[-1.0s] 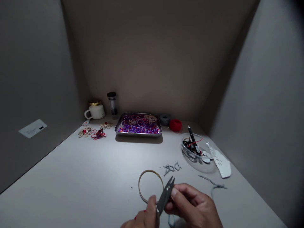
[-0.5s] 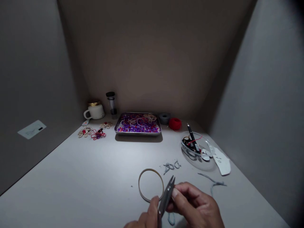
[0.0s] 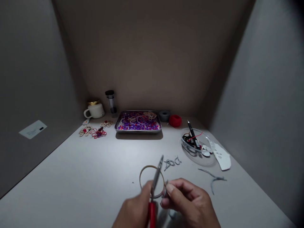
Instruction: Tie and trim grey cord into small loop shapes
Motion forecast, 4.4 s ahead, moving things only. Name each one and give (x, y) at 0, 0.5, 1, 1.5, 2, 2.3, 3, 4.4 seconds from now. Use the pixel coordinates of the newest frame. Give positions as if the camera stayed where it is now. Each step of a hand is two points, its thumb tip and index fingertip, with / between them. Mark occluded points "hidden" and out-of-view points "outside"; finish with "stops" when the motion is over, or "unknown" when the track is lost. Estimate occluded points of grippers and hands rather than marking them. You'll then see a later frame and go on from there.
red-handled scissors: hidden (139, 192) (140, 195) (134, 188) (141, 195) (141, 195) (139, 189) (160, 205)
piece of grey cord: (167, 184) (162, 203) (156, 220) (157, 190) (160, 204) (160, 204) (156, 206) (176, 171)
right hand: (164, 182)/(165, 190) (166, 198)/(165, 205) (162, 226)/outside (166, 180)/(162, 178) (159, 190)/(155, 198) (158, 190)/(155, 195) (155, 203)/(155, 211) (175, 172)/(173, 173)

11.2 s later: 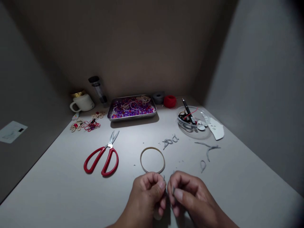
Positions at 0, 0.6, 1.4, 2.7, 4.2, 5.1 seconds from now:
thin roll of double-sided tape: (152, 161) (152, 161) (152, 161) (152, 161) (147, 150) (144, 149)
piece of grey cord: (170, 189) (168, 186) (168, 187) (170, 183) (168, 168) (160, 163)
left hand: (169, 180)/(164, 193) (169, 182)/(164, 193) (167, 184)/(165, 195) (157, 184)/(159, 191) (144, 157)/(143, 163) (142, 159)/(147, 168)
right hand: (171, 189)/(173, 197) (167, 180)/(167, 186) (165, 183)/(166, 191) (172, 185)/(177, 193) (171, 170)/(169, 173) (158, 166)/(154, 166)

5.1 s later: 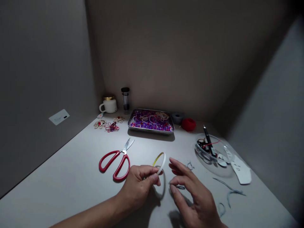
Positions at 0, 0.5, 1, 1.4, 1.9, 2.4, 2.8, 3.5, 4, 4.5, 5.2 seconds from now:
thin roll of double-sided tape: (159, 165) (155, 166) (163, 172) (167, 170) (169, 169) (170, 171) (167, 173) (166, 173) (170, 174) (170, 171) (170, 176)
piece of grey cord: (177, 186) (161, 195) (174, 187) (178, 177) (181, 174) (180, 181) (178, 185) (183, 181) (182, 187) (184, 178) (180, 187)
left hand: (159, 175)/(163, 186) (159, 175)/(160, 187) (166, 180)/(172, 182) (157, 178)/(169, 181) (160, 175)/(168, 174) (166, 175)/(167, 182) (166, 182)/(167, 190) (153, 179)/(162, 182) (168, 184)/(169, 193) (162, 174)/(165, 180) (168, 184)/(168, 193)
right hand: (174, 188)/(171, 186) (169, 199)/(161, 195) (174, 189)/(169, 190) (181, 173)/(179, 179) (185, 170)/(184, 175) (181, 180)/(180, 188) (180, 185)/(175, 191) (182, 178)/(183, 186) (183, 188)/(176, 193) (186, 177)/(184, 184) (185, 187)/(177, 194)

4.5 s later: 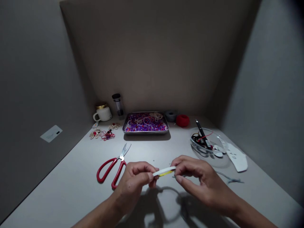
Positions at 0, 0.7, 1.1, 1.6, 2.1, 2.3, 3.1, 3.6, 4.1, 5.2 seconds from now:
thin roll of double-sided tape: (164, 172) (165, 176) (164, 177) (165, 177) (161, 168) (158, 161) (157, 168) (167, 183) (167, 184) (163, 183)
piece of grey cord: (177, 176) (174, 186) (174, 184) (175, 181) (176, 179) (172, 175) (173, 183) (174, 189) hidden hidden
left hand: (154, 176)/(158, 182) (161, 186)/(162, 194) (161, 188)/(164, 194) (162, 186)/(165, 194) (151, 169)/(156, 164) (154, 170)/(159, 171) (165, 178)/(167, 181) (166, 189)/(166, 201) (166, 191)/(167, 194) (154, 188)/(168, 196)
right hand: (179, 176)/(177, 183) (177, 186)/(171, 194) (177, 193)/(171, 202) (175, 191)/(171, 198) (175, 178)/(173, 185) (172, 175)/(168, 179) (168, 192)/(160, 193) (178, 190)/(172, 197) (177, 194)/(172, 203) (175, 193)/(170, 203)

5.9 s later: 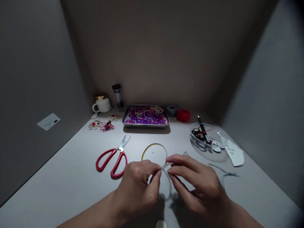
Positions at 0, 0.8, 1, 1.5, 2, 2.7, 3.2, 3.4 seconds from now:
thin roll of double-sided tape: (154, 157) (152, 159) (145, 145) (150, 150) stops
piece of grey cord: hidden (182, 174) (181, 178) (174, 201) (184, 186) (178, 196) stops
short strip of white tape: hidden (170, 171) (171, 173) (171, 198) (178, 185) (177, 201) stops
left hand: (159, 173)/(165, 181) (148, 156)/(150, 165) (143, 155)/(148, 154) (166, 190)/(171, 199) (170, 191)/(168, 199) (182, 194)/(177, 201) (181, 193)/(174, 199) (181, 193)/(173, 201)
right hand: (176, 174)/(168, 174) (176, 173)/(178, 179) (182, 175)/(181, 180) (176, 195)/(174, 202) (184, 184)/(179, 187) (176, 191)/(171, 190) (177, 197)/(171, 193) (178, 197)/(172, 196)

